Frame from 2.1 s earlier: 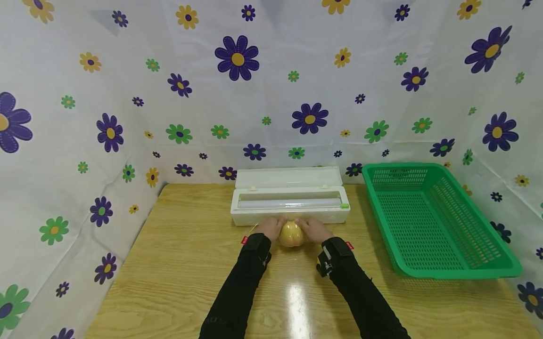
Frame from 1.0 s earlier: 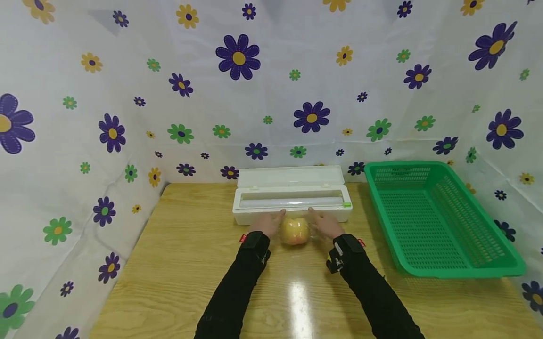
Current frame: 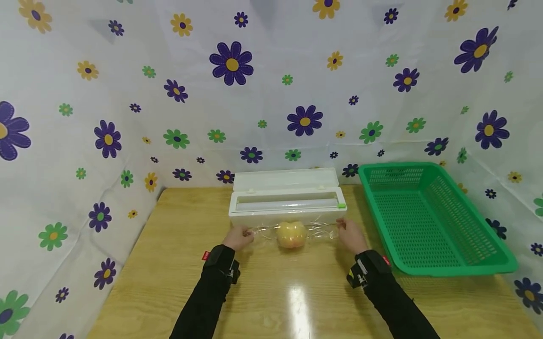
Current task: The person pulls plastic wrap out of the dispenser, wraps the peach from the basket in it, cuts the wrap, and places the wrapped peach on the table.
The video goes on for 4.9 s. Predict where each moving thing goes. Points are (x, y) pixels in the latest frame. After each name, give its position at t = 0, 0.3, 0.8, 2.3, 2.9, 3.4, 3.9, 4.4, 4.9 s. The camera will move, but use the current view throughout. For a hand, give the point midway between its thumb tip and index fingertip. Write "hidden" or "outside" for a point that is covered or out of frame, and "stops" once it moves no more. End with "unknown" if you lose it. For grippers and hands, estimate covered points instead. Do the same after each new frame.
left hand: (246, 230) (257, 214) (320, 201) (322, 203) (313, 204) (307, 204) (301, 205) (286, 204) (274, 205)

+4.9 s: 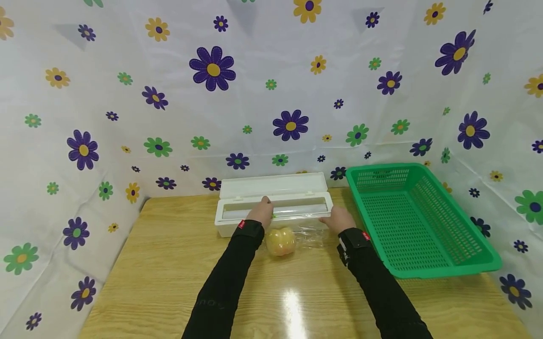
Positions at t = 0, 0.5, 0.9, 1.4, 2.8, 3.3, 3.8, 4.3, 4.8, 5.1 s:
clear plastic wrap sheet: (287, 238) (287, 238) (287, 238) (287, 238) (287, 238) (287, 238) (287, 238) (287, 238) (282, 248) (275, 254)
left hand: (263, 211) (244, 212) (239, 213) (239, 211) (226, 215) (219, 215) (215, 215) (215, 208) (249, 215) (259, 238)
right hand: (312, 214) (313, 218) (312, 216) (312, 215) (312, 215) (311, 214) (314, 216) (311, 207) (280, 217) (277, 223)

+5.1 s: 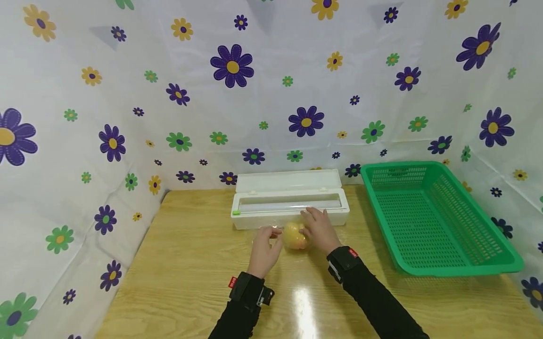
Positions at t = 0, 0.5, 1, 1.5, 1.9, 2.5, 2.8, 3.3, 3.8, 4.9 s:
yellow-pink peach: (295, 235) (293, 241) (291, 240) (278, 228) (265, 226) (259, 230) (261, 230) (271, 233) (286, 236) (293, 241)
clear plastic wrap sheet: (294, 234) (292, 239) (290, 238) (276, 226) (263, 223) (260, 229) (258, 230) (264, 233) (271, 235) (289, 234)
left hand: (273, 230) (281, 253) (276, 247) (272, 222) (260, 220) (254, 225) (255, 226) (266, 230) (281, 233) (287, 236)
right hand: (290, 217) (289, 235) (290, 234) (279, 229) (293, 229) (300, 232) (302, 231) (302, 236) (295, 237) (295, 242)

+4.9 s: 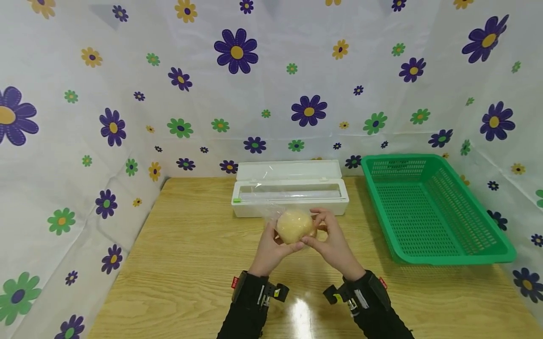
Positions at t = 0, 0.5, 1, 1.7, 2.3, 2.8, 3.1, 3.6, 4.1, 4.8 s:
yellow-pink peach: (294, 226) (299, 228) (300, 217) (305, 217) (307, 215) (298, 220) (291, 218) (296, 221) (292, 221) (297, 218)
clear plastic wrap sheet: (290, 220) (303, 217) (307, 211) (311, 209) (314, 206) (297, 211) (282, 212) (283, 217) (278, 218) (287, 218)
left hand: (288, 223) (284, 221) (285, 214) (288, 212) (286, 214) (284, 217) (286, 217) (290, 222) (291, 219) (279, 217)
right hand: (296, 229) (292, 219) (290, 212) (290, 212) (295, 211) (294, 205) (300, 203) (292, 208) (296, 209) (305, 207)

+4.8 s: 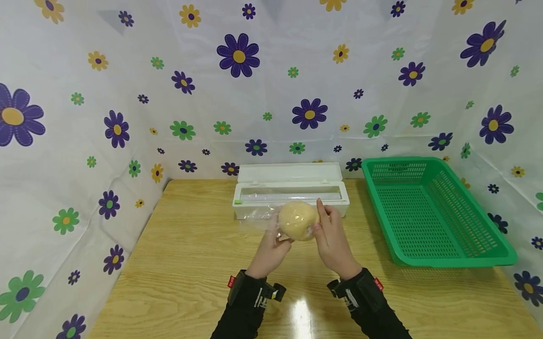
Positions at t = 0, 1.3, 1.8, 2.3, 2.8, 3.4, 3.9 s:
yellow-pink peach: (298, 219) (278, 223) (277, 225) (276, 226) (277, 226) (293, 234) (305, 241)
clear plastic wrap sheet: (288, 219) (289, 218) (294, 223) (295, 227) (295, 228) (301, 234) (308, 241)
left hand: (280, 218) (266, 215) (263, 218) (262, 216) (262, 216) (273, 225) (284, 229)
right hand: (306, 209) (345, 206) (337, 218) (326, 224) (328, 235) (314, 231) (309, 233)

